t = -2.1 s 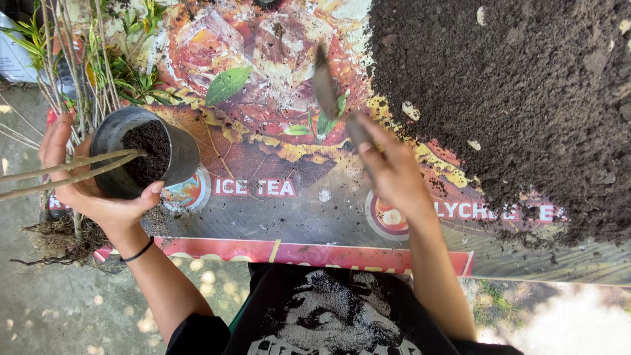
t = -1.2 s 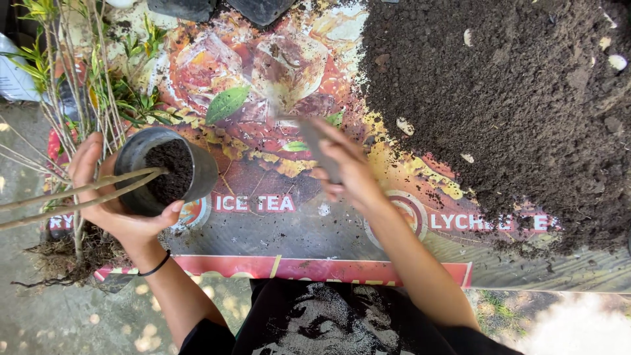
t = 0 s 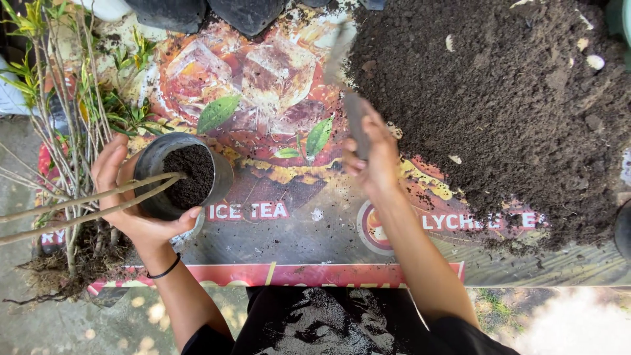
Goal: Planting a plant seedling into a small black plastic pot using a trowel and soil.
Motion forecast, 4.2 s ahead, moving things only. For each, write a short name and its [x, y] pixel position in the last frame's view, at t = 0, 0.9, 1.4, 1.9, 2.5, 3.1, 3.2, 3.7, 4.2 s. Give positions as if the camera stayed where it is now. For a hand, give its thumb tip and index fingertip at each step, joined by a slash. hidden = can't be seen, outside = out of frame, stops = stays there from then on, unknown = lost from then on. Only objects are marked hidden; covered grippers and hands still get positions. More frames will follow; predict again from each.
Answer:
metal trowel with wooden handle: [347, 91] [378, 89] [395, 148] [432, 188] [475, 202] [487, 221] [490, 224] [502, 241] [518, 237]
small black plastic pot: [183, 177] [233, 164] [274, 156] [284, 162] [309, 152] [311, 154] stops
seedling with forked woody stem: [89, 205] [126, 179] [146, 154] [164, 145] [206, 162] [194, 199] [192, 199] [199, 123] [234, 130]
left hand: [200, 203]/[123, 150] [249, 192]/[200, 128] [289, 185]/[255, 119] [298, 204]/[277, 121] [313, 192]/[313, 108] [286, 192]/[286, 130] [271, 196]/[268, 134] [246, 139]/[266, 150] [234, 119]/[257, 131]
right hand: [368, 115]/[359, 96] [396, 119]/[388, 99] [423, 181]/[419, 149] [470, 215]/[456, 189] [504, 241]/[507, 212] [524, 261]/[526, 231] [525, 262]/[529, 231] [544, 282]/[546, 252] [551, 281]/[557, 248]

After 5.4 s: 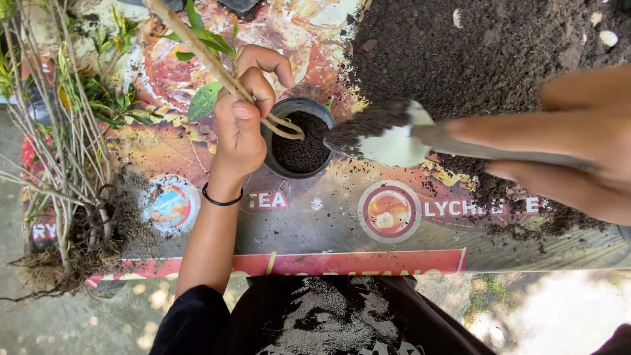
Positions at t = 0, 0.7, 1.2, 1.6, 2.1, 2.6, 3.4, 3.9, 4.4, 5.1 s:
metal trowel with wooden handle: [426, 134] [371, 118] [493, 205] [500, 240] [556, 188] [571, 186] [574, 248] hidden hidden [348, 134]
seedling with forked woody stem: [219, 71] [219, 65] [194, 90] [229, 113] [221, 108] [211, 103] [222, 111] [204, 96] [254, 76] [266, 74]
left hand: [243, 110]/[259, 113] [241, 109]/[262, 115] [220, 115]/[250, 111] [188, 117]/[234, 101] [194, 117]/[234, 104] [207, 117]/[242, 108] [197, 119]/[238, 105] [199, 107]/[235, 101] [261, 109]/[275, 117] [276, 111]/[285, 110]
right hand: [486, 170]/[448, 127] [428, 158]/[402, 129] [552, 245]/[546, 205] [553, 276]/[550, 247] [608, 228]/[613, 193] outside/[629, 189] [619, 278]/[614, 254] unknown

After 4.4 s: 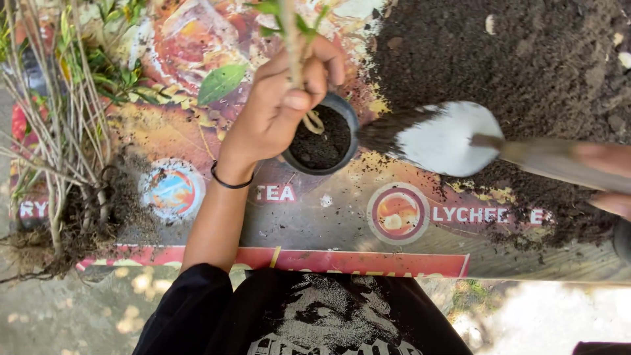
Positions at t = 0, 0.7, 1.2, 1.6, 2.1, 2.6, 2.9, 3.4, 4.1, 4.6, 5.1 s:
metal trowel with wooden handle: hidden [376, 130] [411, 143] [361, 140] [378, 128] [380, 122] [374, 124] [395, 157] [355, 169] [352, 159] [368, 143]
seedling with forked woody stem: [295, 59] [315, 57] [293, 56] [294, 55] [298, 57] [294, 51] [299, 53] [287, 47] outside outside outside
left hand: [298, 94]/[302, 106] [317, 97]/[315, 98] [298, 85]/[302, 96] [299, 86]/[302, 97] [299, 90]/[303, 101] [299, 92]/[302, 100] [300, 97]/[303, 101] [293, 96]/[296, 105] [266, 90]/[280, 100] [268, 105]/[280, 114] [273, 110]/[283, 116]

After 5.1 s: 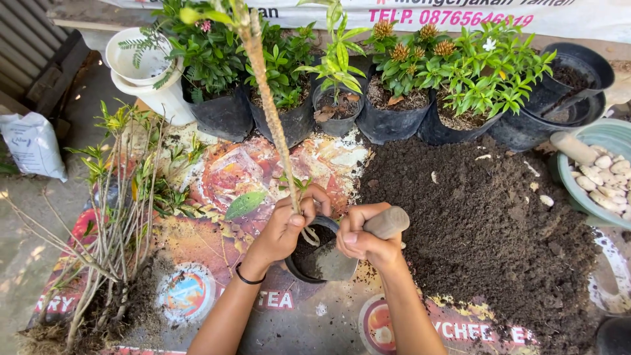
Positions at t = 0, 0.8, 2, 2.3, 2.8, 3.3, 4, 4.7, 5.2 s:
metal trowel with wooden handle: [357, 247] [364, 266] [353, 246] [359, 243] [370, 261] [384, 251] [368, 256] [361, 243] [345, 205]
seedling with forked woody stem: [270, 113] [260, 121] [293, 161] [299, 162] [300, 170] [297, 180] [270, 185] [271, 189] [271, 191]
left hand: [297, 219]/[299, 226] [295, 219]/[302, 226] [302, 210]/[305, 219] [304, 212]/[305, 220] [302, 208]/[306, 216] [310, 225]/[312, 221] [305, 234]/[317, 226] stops
right hand: [347, 235]/[367, 243] [338, 273]/[368, 280] [338, 246]/[363, 260] [342, 242]/[366, 254] [358, 260]/[386, 272] [407, 241]/[416, 250] [382, 251]/[393, 260] [370, 233]/[385, 245] [356, 167]/[354, 178]

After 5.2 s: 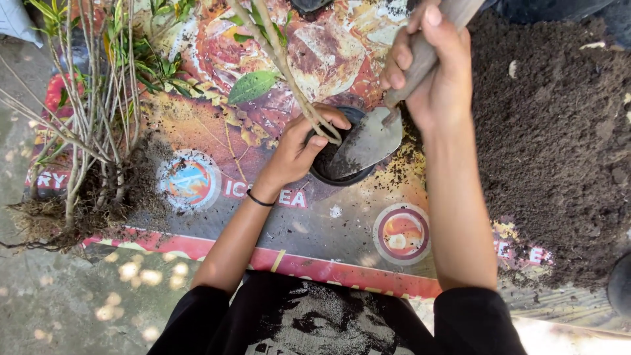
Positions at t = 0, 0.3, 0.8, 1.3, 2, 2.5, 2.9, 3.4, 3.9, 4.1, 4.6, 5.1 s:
metal trowel with wooden handle: [392, 101] [398, 99] [383, 101] [388, 85] [379, 91] [409, 128] [392, 140] [451, 140] [404, 199] [404, 201] [386, 177] [404, 169]
seedling with forked woody stem: [284, 71] [272, 74] [248, 75] [253, 74] [235, 79] [250, 78] [250, 77] [261, 72] [280, 70] [274, 73] [240, 99] [238, 107]
left hand: [327, 140]/[343, 125] [323, 135]/[338, 118] [318, 136]/[332, 124] [318, 133]/[331, 124] [314, 140]/[327, 111] [318, 135]/[330, 130] [319, 135]/[330, 130] [319, 135]/[331, 127] [332, 133]/[332, 116] [331, 133]/[335, 118] [332, 147]/[336, 132] [330, 149]/[333, 137]
right hand: [424, 37]/[412, 57] [454, 5]/[442, 35] [378, 56]/[398, 68] [396, 4]/[404, 30] [362, 61]/[384, 62] [466, 66]/[467, 92] [401, 104]/[420, 120] [533, 113]/[545, 113] [401, 231]/[427, 196] [399, 252]/[401, 226] [432, 192]/[422, 189] [464, 155]/[445, 169]

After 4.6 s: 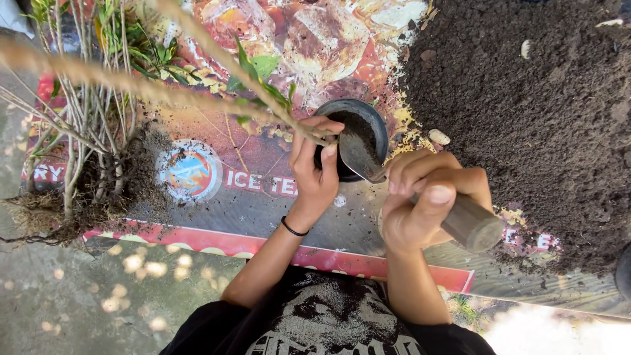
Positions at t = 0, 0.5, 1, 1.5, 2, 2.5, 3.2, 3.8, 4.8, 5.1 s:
metal trowel with wooden handle: [392, 177] [411, 169] [393, 158] [409, 177] [434, 204] [371, 200] [430, 161] [407, 123] [433, 101] [399, 102]
seedling with forked woody stem: [237, 94] [234, 103] [243, 104] [246, 90] [315, 77] [333, 77] [336, 71] [332, 72] [305, 73] [300, 71]
left hand: [334, 143]/[337, 127] [332, 145]/[334, 132] [334, 146]/[335, 133] [333, 144]/[335, 132] [338, 138]/[336, 126] [347, 145]/[346, 130] [349, 138]/[346, 124] [349, 145]/[345, 127] [343, 140]/[341, 124] [342, 140]/[340, 125]
right hand: [441, 195]/[429, 189] [476, 156]/[454, 169] [452, 118]/[435, 144] [455, 175]/[442, 177] [499, 235]/[473, 222] [377, 226]/[382, 218] [530, 191]/[491, 176] [429, 61]/[434, 81] [468, 31]/[471, 52] [397, 55]/[422, 71]

